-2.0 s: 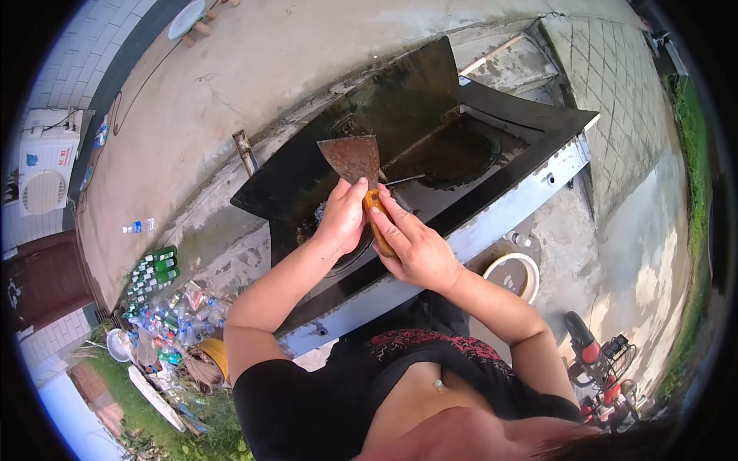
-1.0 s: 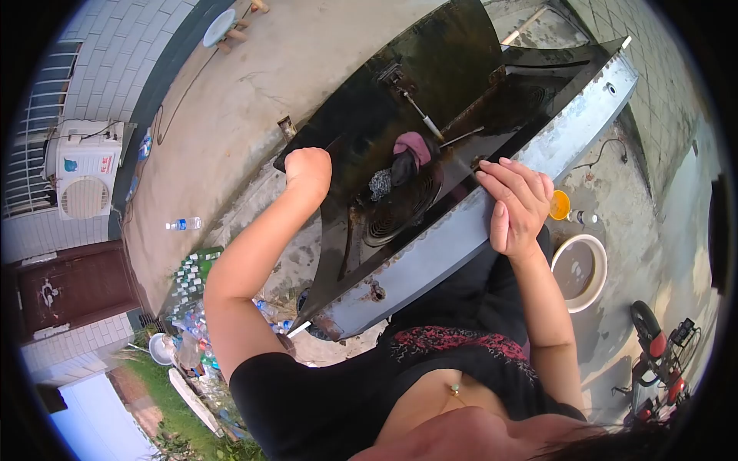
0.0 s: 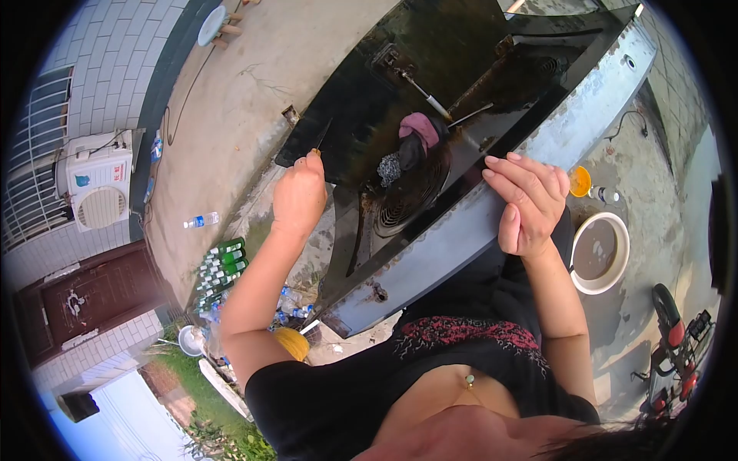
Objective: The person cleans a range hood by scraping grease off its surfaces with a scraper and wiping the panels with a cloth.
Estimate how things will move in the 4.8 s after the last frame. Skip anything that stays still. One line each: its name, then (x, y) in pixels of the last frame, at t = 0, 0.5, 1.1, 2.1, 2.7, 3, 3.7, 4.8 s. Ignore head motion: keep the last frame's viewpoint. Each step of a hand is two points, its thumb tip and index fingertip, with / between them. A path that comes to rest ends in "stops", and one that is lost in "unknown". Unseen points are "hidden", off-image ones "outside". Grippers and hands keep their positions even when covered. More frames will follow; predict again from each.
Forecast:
metal scraper with wooden handle: (318, 148) (320, 147) (339, 149) (358, 147) (350, 160) (342, 164) hidden hidden
left hand: (315, 170)/(311, 157) (310, 157)/(307, 150) (326, 164)/(326, 160) (349, 161)/(347, 157) (347, 173)/(340, 173) (338, 179)/(332, 178) (361, 177)/(359, 172) (350, 184)/(350, 181)
right hand: (509, 200)/(495, 173) (510, 200)/(496, 176) (510, 201)/(498, 179) (508, 202)/(503, 182) (513, 202)/(506, 183) (509, 200)/(501, 182) (503, 201)/(497, 185) (501, 198)/(492, 181)

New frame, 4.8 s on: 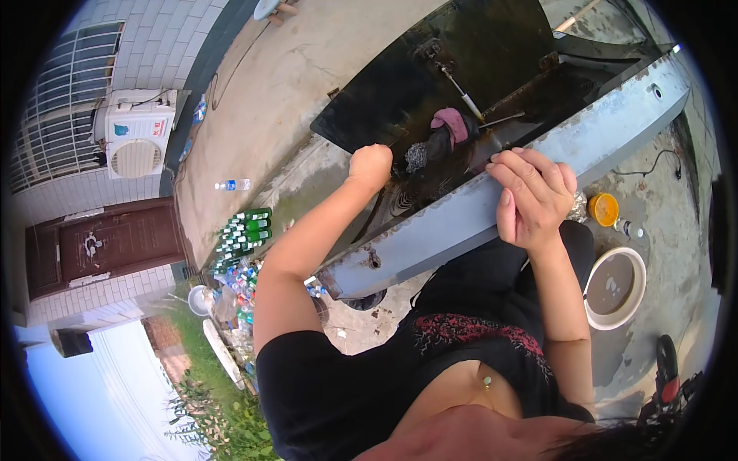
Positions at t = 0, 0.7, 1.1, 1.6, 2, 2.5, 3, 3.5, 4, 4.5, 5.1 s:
left hand: (377, 165)/(378, 163) (380, 147)/(379, 143) (386, 150)/(384, 146) (393, 126)/(392, 121) (402, 132)/(400, 126) (422, 110)/(420, 105) (395, 115)/(393, 111) (421, 123)/(419, 120) (410, 111)/(406, 108) (436, 105)/(428, 97) (433, 100)/(429, 96)
right hand: (508, 187)/(500, 168) (511, 183)/(502, 169) (514, 185)/(507, 175) (516, 182)/(509, 173) (517, 185)/(513, 179) (517, 182)/(515, 175) (520, 183)/(522, 179) (520, 179)/(523, 180) (525, 176)/(527, 175) stops

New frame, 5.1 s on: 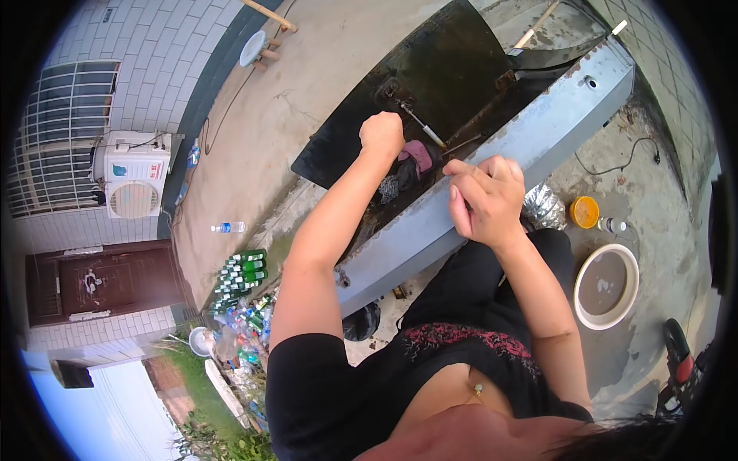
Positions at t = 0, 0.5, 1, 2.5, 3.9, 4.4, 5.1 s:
left hand: (392, 136)/(388, 132) (400, 139)/(396, 135) (369, 158)/(369, 156) (360, 185)/(359, 182) (343, 201)/(342, 197) (352, 196)/(349, 192) (347, 184)/(345, 181)

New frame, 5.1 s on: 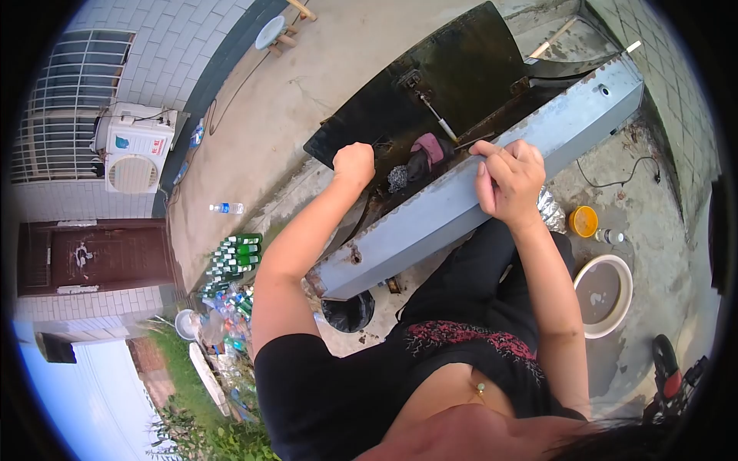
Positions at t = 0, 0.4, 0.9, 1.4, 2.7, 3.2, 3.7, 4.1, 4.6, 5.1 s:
metal scraper with wooden handle: hidden hidden hidden hidden hidden (338, 165) (332, 141) (415, 99) (480, 127) (484, 130)
left hand: (362, 165)/(360, 162) (381, 156)/(380, 154) (372, 161)/(372, 159) (380, 168)/(379, 165) (391, 160)/(388, 157) (333, 177)/(325, 179) (319, 163)/(320, 171) (379, 124)/(400, 149) (406, 161)/(405, 157) (364, 167)/(364, 165)
right hand: (484, 163)/(493, 172) (484, 164)/(494, 171) (485, 162)/(494, 170) (484, 163)/(494, 170) (485, 164)/(495, 171) (484, 164)/(492, 170) (466, 146)/(464, 149) (404, 99)/(396, 105) (473, 134)/(463, 127) (474, 136)/(464, 128)

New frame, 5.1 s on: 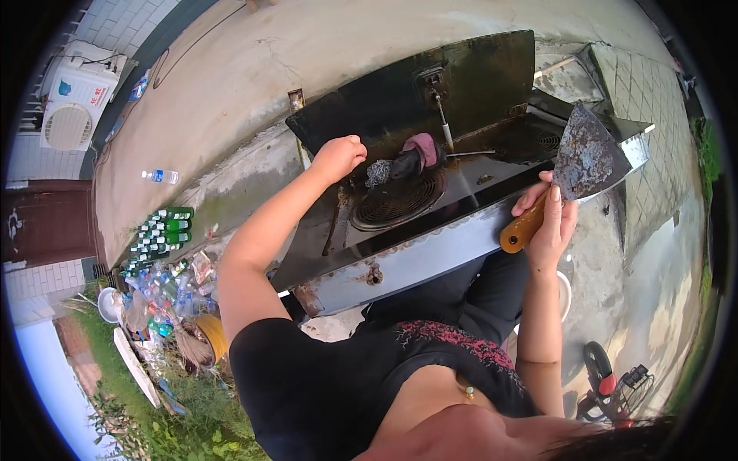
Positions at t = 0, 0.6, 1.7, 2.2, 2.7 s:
metal scraper with wooden handle: (565, 184) (558, 182) (574, 194) (601, 203) (622, 257)
pink and dark gray cloth: (415, 154) (415, 154) (416, 155) (445, 140) (624, 118)
left hand: (361, 158)/(360, 156) (242, 297)/(241, 296) (398, 159)/(390, 158) (463, 106)/(473, 116) (682, 94)/(688, 115)
right hand: (556, 187)/(543, 173) (550, 181)/(535, 168) (563, 195)/(554, 180) (595, 205)/(587, 188) (619, 260)/(613, 244)

